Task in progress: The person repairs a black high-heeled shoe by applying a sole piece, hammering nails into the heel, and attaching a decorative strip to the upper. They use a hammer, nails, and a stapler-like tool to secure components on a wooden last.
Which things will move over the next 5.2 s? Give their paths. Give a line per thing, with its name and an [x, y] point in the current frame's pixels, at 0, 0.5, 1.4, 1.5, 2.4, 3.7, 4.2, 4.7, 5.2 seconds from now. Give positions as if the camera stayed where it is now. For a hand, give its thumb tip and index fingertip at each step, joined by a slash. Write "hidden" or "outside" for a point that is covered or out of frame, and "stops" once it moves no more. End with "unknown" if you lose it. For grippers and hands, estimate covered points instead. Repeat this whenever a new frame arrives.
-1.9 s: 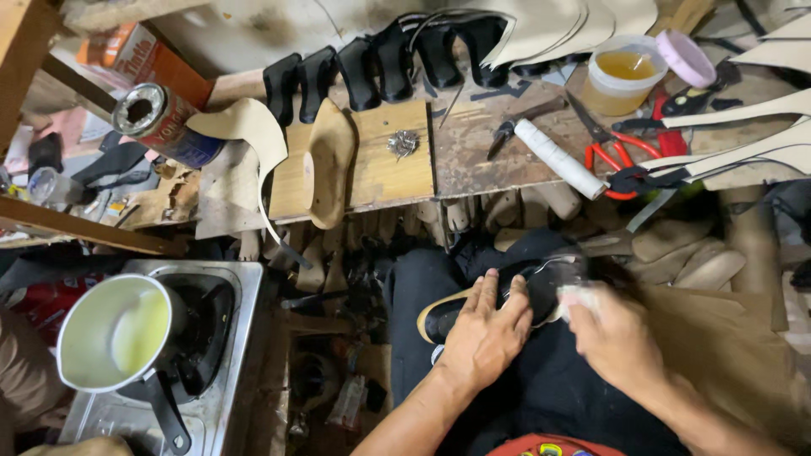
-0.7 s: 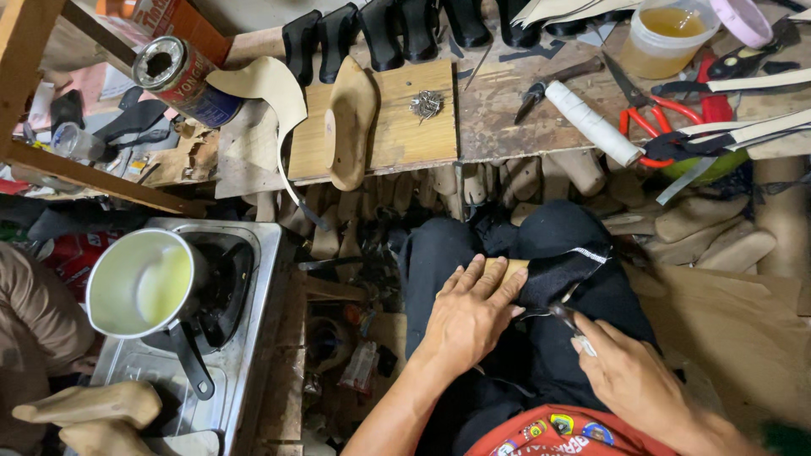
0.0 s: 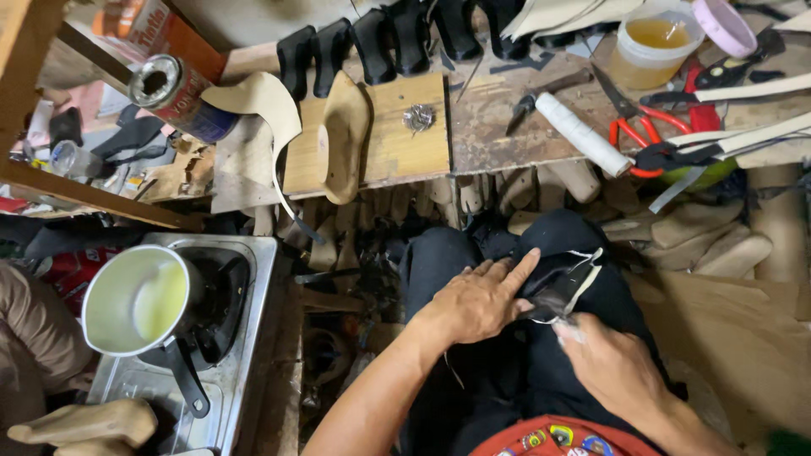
black shoe on wooden last: [532, 289] [536, 282] [485, 257] [487, 266] [504, 277] [499, 263] [499, 263] [500, 255] [516, 258]
metal lasting pincers with white-wrapped handles: [563, 322] [616, 320] [545, 344] [521, 349] [536, 368] [531, 328] [534, 326] [532, 322] [549, 312]
left hand: [526, 308]/[532, 250] [519, 303]/[529, 245] [450, 285]/[440, 256] [448, 308]/[441, 273] [480, 349]/[489, 321] [484, 312]/[486, 275] [482, 306]/[484, 272] [502, 294]/[494, 265] [499, 303]/[499, 268]
right hand: [571, 336]/[578, 324] [581, 309]/[579, 306] [540, 348]/[529, 344] [519, 357]/[512, 355] [535, 384]/[526, 367] [534, 341]/[522, 322] [526, 330]/[517, 302] [538, 334]/[528, 305] [555, 324]/[545, 301]

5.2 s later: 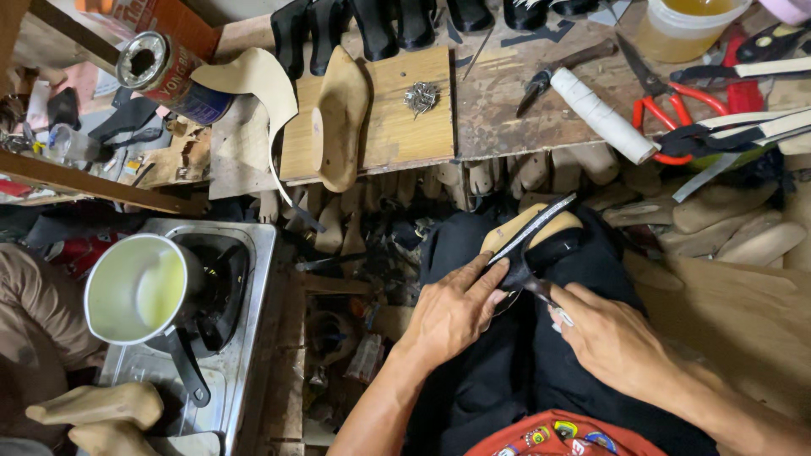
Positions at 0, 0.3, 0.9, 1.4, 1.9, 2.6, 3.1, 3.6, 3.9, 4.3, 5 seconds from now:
black shoe on wooden last: [520, 251] [514, 248] [518, 249] [515, 249] [510, 253] [499, 275] [496, 272] [495, 269] [501, 269] stops
metal lasting pincers with white-wrapped handles: [554, 308] [550, 301] [576, 303] [554, 281] [539, 291] [497, 363] [501, 347] [519, 347] [507, 347] [558, 347] [527, 305]
left hand: [500, 299]/[502, 262] [498, 291]/[497, 259] [500, 279]/[502, 242] [491, 274]/[498, 234] [476, 291]/[478, 237] [454, 348]/[457, 301] [450, 342]/[457, 291] [468, 318]/[458, 278] [461, 321]/[454, 269] [456, 316]/[456, 269] [458, 307]/[457, 265]
right hand: [559, 321]/[550, 296] [553, 311]/[543, 282] [559, 307]/[569, 297] [543, 291]/[550, 287] [535, 297]/[549, 299] [497, 379]/[481, 356] [508, 361]/[510, 342] [521, 364]/[520, 340] [505, 345]/[513, 339] [520, 331]/[526, 320] [525, 315]/[536, 310]

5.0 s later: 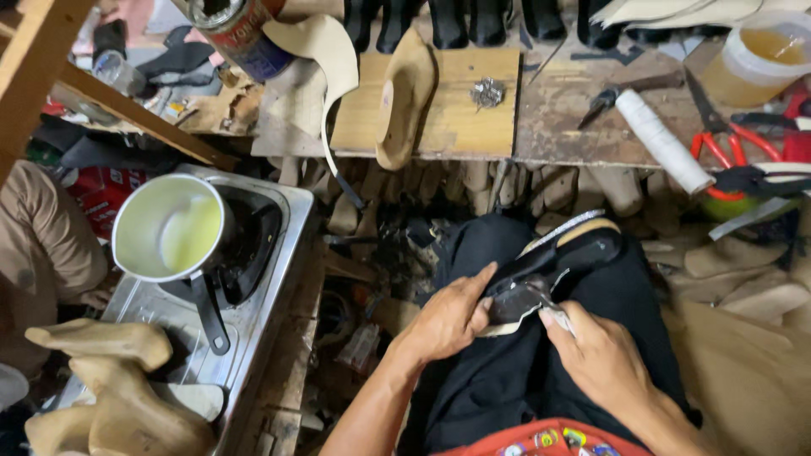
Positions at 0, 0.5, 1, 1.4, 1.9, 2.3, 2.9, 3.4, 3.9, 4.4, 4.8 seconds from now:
black shoe on wooden last: [539, 272] [540, 271] [537, 270] [541, 291] [547, 285] [537, 293] [526, 315] [576, 332] [582, 338] stops
metal lasting pincers with white-wrapped handles: [554, 314] [539, 316] [562, 306] [681, 286] [679, 352] [674, 379] [672, 343] [637, 351] [620, 343] [662, 339] [631, 337]
left hand: [486, 304]/[491, 263] [486, 308]/[491, 267] [483, 306]/[487, 269] [475, 312]/[488, 280] [466, 250]/[483, 232] [454, 263]/[486, 245] [522, 295]/[517, 267] [599, 343]/[575, 280] [593, 343]/[587, 275] [600, 333]/[583, 279] [592, 313]/[592, 275]
right hand: [551, 323]/[560, 320] [540, 328]/[559, 334] [558, 321]/[562, 318] [670, 276]/[650, 276] [623, 355]/[640, 319] [610, 368]/[639, 341] [658, 351]/[649, 329] [641, 371]/[622, 344] [673, 373]/[632, 310] [668, 362]/[647, 308] [672, 372]/[635, 305]

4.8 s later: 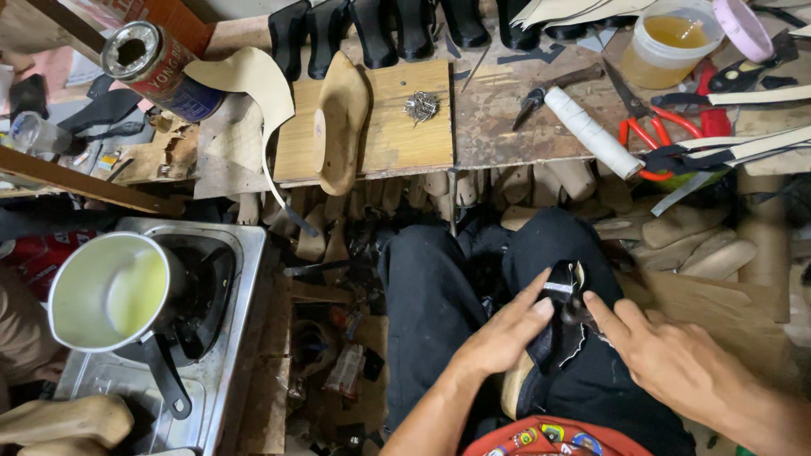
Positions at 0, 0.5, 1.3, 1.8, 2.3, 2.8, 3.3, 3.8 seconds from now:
black shoe on wooden last: [546, 336] [548, 338] [552, 337] [558, 336] [557, 336] [562, 345] [563, 348] [564, 351]
metal lasting pincers with white-wrapped handles: [593, 324] [600, 326] [611, 316] [609, 317] [606, 322] [600, 334] [602, 337] [614, 341]
left hand: [551, 308]/[547, 270] [561, 318]/[549, 271] [565, 306]/[552, 269] [566, 302]/[557, 264] [569, 295]/[565, 266] [570, 302]/[566, 278] [574, 307]/[569, 287] [580, 318]/[575, 290]
right hand: [635, 352]/[593, 292] [630, 352]/[598, 292] [612, 333]/[597, 285] [606, 335]/[592, 281] [607, 338]/[597, 290] [599, 354]/[599, 291] [609, 365]/[604, 302] [615, 364]/[610, 316]

